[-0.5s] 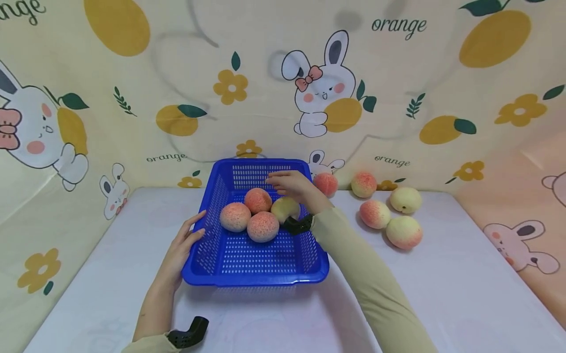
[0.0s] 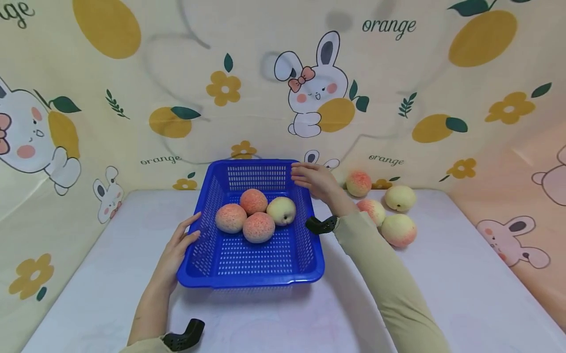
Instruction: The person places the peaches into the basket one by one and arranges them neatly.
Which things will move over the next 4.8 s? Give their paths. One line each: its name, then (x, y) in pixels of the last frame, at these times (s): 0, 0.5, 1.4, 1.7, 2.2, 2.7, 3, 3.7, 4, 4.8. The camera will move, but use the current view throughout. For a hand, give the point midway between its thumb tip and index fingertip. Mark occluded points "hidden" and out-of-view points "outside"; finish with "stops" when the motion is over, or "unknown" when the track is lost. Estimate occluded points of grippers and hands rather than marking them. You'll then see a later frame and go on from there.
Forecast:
red peach with a crease: (319, 185) (319, 185) (319, 185) (320, 186) (320, 185) (321, 178) (321, 172) (315, 159) (304, 155) (272, 161)
right hand: (299, 167) (316, 164) (324, 173) (323, 175) (324, 178) (324, 172) (326, 164) (320, 151) (309, 146) (275, 154)

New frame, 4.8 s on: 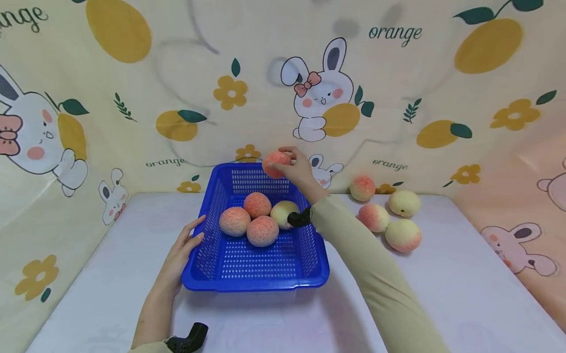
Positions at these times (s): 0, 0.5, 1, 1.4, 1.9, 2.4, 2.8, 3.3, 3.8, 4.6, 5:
red peach with a crease: (277, 165) (257, 172) (245, 177) (236, 188) (236, 193) stops
right hand: (280, 157) (260, 165) (247, 171) (244, 182) (247, 188) (255, 183) (270, 179) (285, 180) (301, 181) (330, 187) (344, 193)

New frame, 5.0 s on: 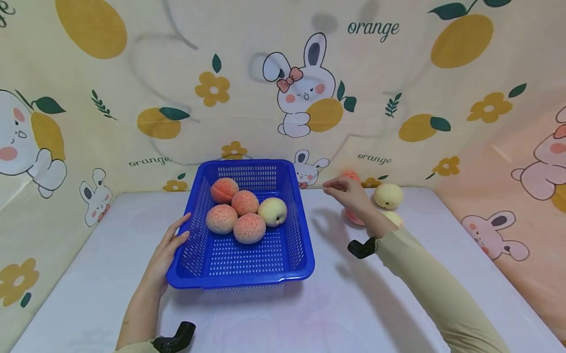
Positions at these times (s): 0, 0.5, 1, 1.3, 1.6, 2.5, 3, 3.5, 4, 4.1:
pink and yellow peach: (353, 217) (353, 217) (356, 211) (354, 213) (353, 214) (344, 214) (343, 205) (326, 187) (313, 174) (311, 172)
right hand: (330, 188) (341, 193) (349, 196) (350, 198) (352, 206) (347, 208) (349, 197) (331, 181) (320, 166) (317, 162)

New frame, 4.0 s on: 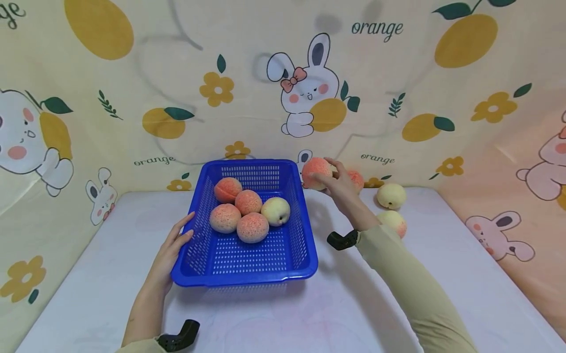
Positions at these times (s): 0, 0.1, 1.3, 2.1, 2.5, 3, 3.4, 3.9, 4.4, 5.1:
pink and yellow peach: (317, 174) (315, 171) (273, 171) (267, 187) stops
right hand: (323, 166) (320, 162) (278, 162) (271, 179) (274, 176) (287, 169) (305, 167) (335, 169) (360, 178) (383, 192)

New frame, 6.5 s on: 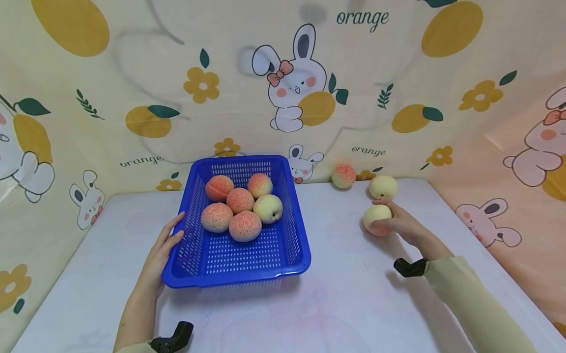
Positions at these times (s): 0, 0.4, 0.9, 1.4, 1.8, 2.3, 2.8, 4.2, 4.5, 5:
large pale peach with pink blush: (378, 220) (362, 218) (342, 216) (333, 209) (323, 195) (305, 185) (285, 185) (227, 215) (215, 224) (206, 237)
right hand: (377, 213) (366, 210) (348, 208) (339, 203) (328, 188) (311, 178) (290, 179) (231, 211) (219, 222) (211, 235)

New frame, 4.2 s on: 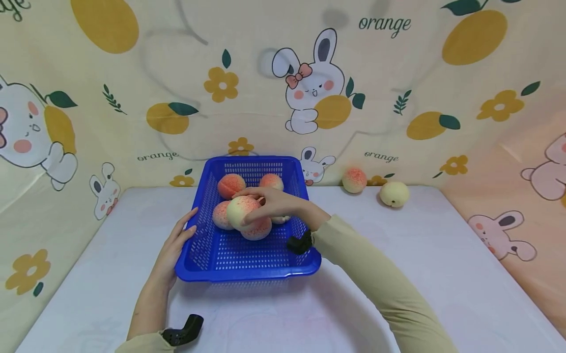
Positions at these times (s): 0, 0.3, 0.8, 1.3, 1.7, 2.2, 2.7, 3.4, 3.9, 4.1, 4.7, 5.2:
large pale peach with pink blush: (244, 213) (232, 221) (223, 233) (224, 243) (242, 251) stops
right hand: (244, 209) (232, 219) (224, 232) (223, 235) (230, 228) (255, 207) (290, 191) (340, 173) (361, 177) (364, 175) stops

